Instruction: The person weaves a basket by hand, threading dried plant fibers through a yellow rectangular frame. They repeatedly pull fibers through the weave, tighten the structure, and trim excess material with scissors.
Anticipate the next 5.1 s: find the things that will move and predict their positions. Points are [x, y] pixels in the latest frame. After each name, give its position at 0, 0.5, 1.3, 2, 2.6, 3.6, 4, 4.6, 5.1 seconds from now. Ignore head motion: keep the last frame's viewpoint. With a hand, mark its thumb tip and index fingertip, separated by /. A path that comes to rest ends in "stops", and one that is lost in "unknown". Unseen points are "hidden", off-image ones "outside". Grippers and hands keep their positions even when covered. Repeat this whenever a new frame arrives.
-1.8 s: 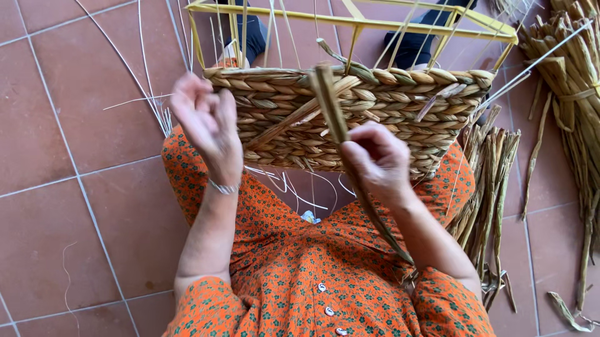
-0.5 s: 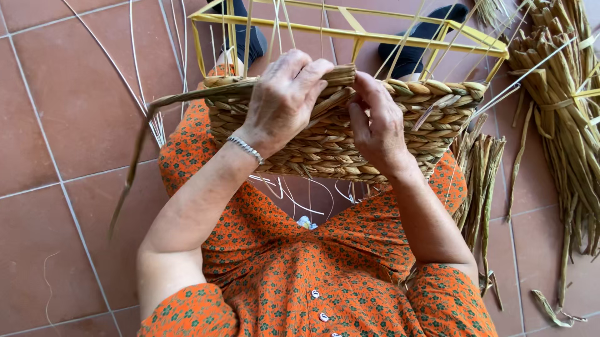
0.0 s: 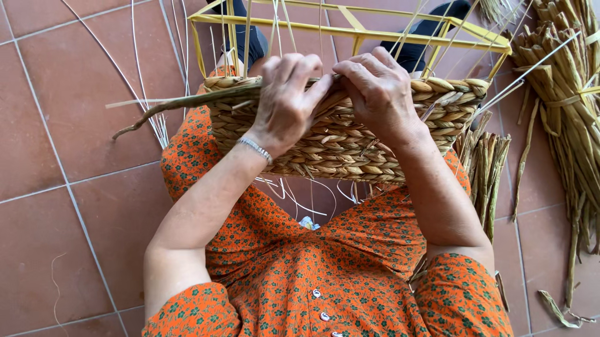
dried plant fiber strand: [220, 95] [215, 100] [239, 138] [216, 142] [205, 110] [221, 69] [193, 99] [196, 97] [208, 97]
left hand: [316, 93]/[323, 81] [266, 93]/[275, 82] [314, 70]/[326, 73] [272, 108]/[267, 101] [286, 107]/[278, 96] [308, 118]/[313, 103] [264, 93]/[260, 81] [285, 88]/[273, 78] [295, 69]/[288, 65]
right hand: [342, 76]/[339, 65] [345, 85]/[338, 73] [348, 72]/[349, 67] [326, 68]/[336, 71] [322, 102]/[317, 83] [314, 77]/[317, 73] [311, 71]/[319, 80] [306, 83]/[302, 66] [319, 72]/[320, 64]

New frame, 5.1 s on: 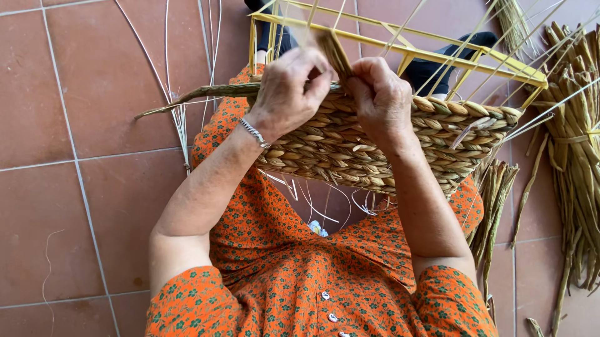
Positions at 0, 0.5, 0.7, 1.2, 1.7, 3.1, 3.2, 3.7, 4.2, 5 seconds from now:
woven basket on yellow frame: [375, 126] [371, 125] [371, 125] [370, 121] [372, 122] [369, 121] [367, 120] [368, 123] [371, 123] [390, 138]
dried plant fiber strand: [239, 90] [212, 103] [213, 104] [220, 96] [260, 60] [210, 92] [212, 102] [205, 138] [199, 150] [238, 115]
left hand: [326, 73]/[320, 69] [289, 87]/[277, 77] [288, 81]/[275, 76] [282, 91]/[286, 81] [322, 65]/[317, 58] [285, 127]/[274, 86] [291, 109]/[279, 84] [297, 63]/[292, 60] [280, 88]/[268, 71] [279, 84]/[279, 79]
right hand: [350, 78]/[353, 71] [330, 85]/[334, 81] [330, 68]/[339, 69] [324, 96]/[319, 77] [326, 85]/[328, 77] [300, 62]/[304, 57] [300, 73]/[296, 64] [309, 80]/[314, 66] [290, 83]/[292, 79] [582, 224]/[583, 220]

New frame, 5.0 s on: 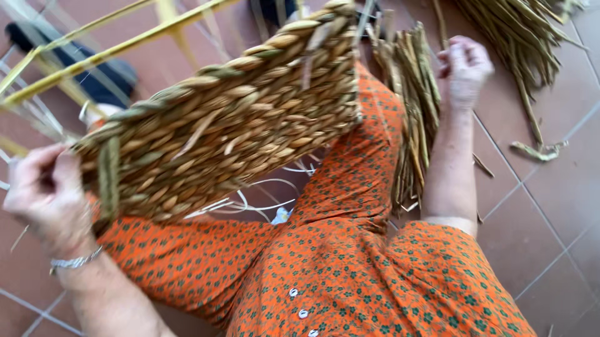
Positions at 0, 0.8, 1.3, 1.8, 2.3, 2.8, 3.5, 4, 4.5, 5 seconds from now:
woven basket on yellow frame: [220, 117] [209, 113] [209, 113] [211, 100] [192, 110] [204, 105] [196, 103] [197, 99] stops
dried plant fiber strand: [110, 178] [110, 178] [110, 178] [115, 196] [83, 246] [88, 247] outside outside outside [35, 183]
dried plant fiber strand: hidden [443, 124] [166, 184] [97, 188] [30, 192] [63, 210] [58, 209] [93, 235] [127, 214] [128, 198]
left hand: [70, 155]/[64, 151] [52, 190]/[33, 183] [12, 264]/[49, 224] unknown
right hand: [453, 45]/[452, 41] [413, 66]/[413, 64] [180, 198]/[166, 189] [63, 127]/[48, 114] [86, 148]/[78, 146] [68, 119]/[57, 94] [49, 140]/[40, 135] [42, 129]/[40, 126] [34, 153]/[46, 147] [19, 138]/[1, 106]

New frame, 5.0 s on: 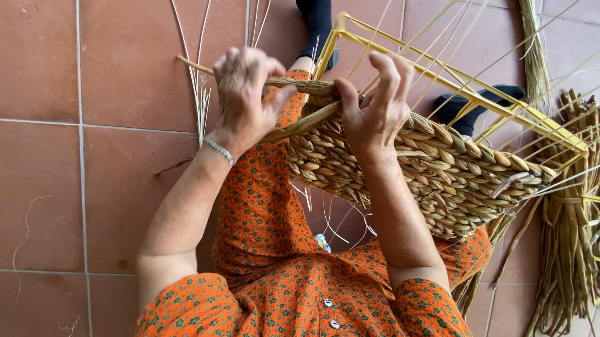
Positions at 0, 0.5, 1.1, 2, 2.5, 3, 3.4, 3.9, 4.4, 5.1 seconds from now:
woven basket on yellow frame: [417, 154] [412, 153] [417, 158] [406, 148] [396, 149] [400, 145] [394, 144] [391, 137] [403, 145] [403, 145]
dried plant fiber strand: [272, 81] [204, 72] [227, 101] [236, 99] stops
dried plant fiber strand: [272, 136] [277, 26] [337, 21] [281, 37] [299, 28] [259, 32] [236, 35] [232, 48] stops
tied bundle of thin pale strips: [202, 110] [202, 110] [202, 110] [202, 110] [202, 110] [202, 110] [199, 104] [197, 99] [136, 134] [201, 159]
left hand: [302, 98]/[283, 80] [294, 69]/[292, 62] [323, 65]/[339, 44] [239, 35]/[224, 23] [267, 40]/[252, 4] unknown
right hand: [342, 76]/[366, 60] [329, 87]/[333, 71] [301, 88]/[326, 81] [422, 130]/[421, 124] [406, 133]/[405, 129] [386, 132]/[385, 126] [381, 130]/[379, 123] [376, 125]/[374, 121] [306, 142]/[304, 137] [233, 153]/[230, 136]

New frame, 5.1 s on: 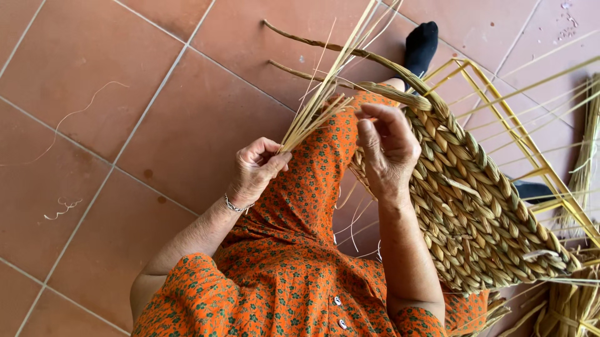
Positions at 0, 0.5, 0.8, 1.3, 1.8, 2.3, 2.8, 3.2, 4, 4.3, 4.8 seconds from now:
tied bundle of thin pale strips: [309, 117] [329, 142] [334, 146] [302, 122] [222, 103] stops
thin pale binding strips: hidden hidden [446, 72] [438, 107] [355, 104] [319, 94] [299, 119] [359, 133] [374, 131] [373, 133] [326, 103]
left hand: [287, 155]/[283, 153] [303, 164]/[299, 161] [302, 166]/[300, 161] [270, 145]/[268, 140] [302, 143]/[305, 136] [373, 125]/[378, 129] [343, 120]/[349, 124] [363, 103]/[357, 106] [363, 141]/[368, 137] [361, 146]/[365, 142] [323, 122]/[326, 122]
right hand: [361, 122]/[364, 108] [375, 118]/[385, 109] [394, 111]/[395, 102] [524, 100]/[511, 97] [483, 133]/[476, 127] [427, 143]/[427, 140] [422, 142]/[424, 138] [409, 133]/[408, 124] [390, 117]/[388, 115] [386, 119]/[385, 119] [403, 93]/[401, 88]

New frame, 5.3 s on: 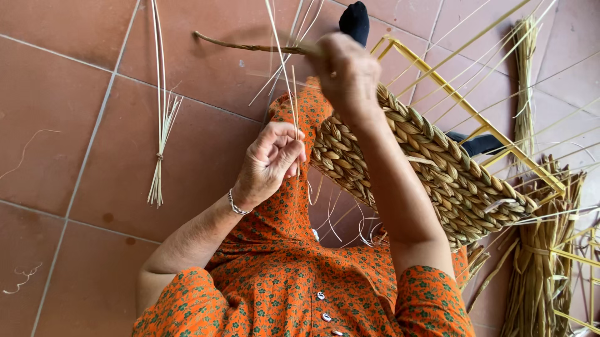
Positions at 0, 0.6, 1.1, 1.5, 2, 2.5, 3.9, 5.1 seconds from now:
woven basket on yellow frame: [422, 159] [428, 156] [431, 146] [433, 148] [434, 153] [436, 154] [447, 161] [452, 165]
dried plant fiber strand: [305, 61] [379, 58] [329, 67] [312, 38] [302, 41] [323, 32] [354, 109] [546, 105]
dried plant fiber strand: [272, 49] [272, 49] [318, 10] outside [425, 52] [408, 72] [408, 170] [408, 198]
thin pale binding strips: [293, 117] [319, 154] [317, 152] [318, 155] [316, 160] [320, 158] [337, 150] [334, 148]
left hand: [298, 144]/[299, 137] [365, 77]/[365, 73] [371, 91]/[363, 86] [373, 74]/[375, 59] [381, 61]/[389, 61] [387, 57]/[396, 66] [410, 80]/[415, 79] [417, 80]/[411, 71]
right hand: [318, 56]/[326, 53] [376, 17]/[375, 16] [348, 56]/[357, 47] [385, 57]/[394, 51] [414, 57]/[416, 53] [414, 70]/[415, 68] [422, 107]/[434, 97] [422, 112]/[440, 123]

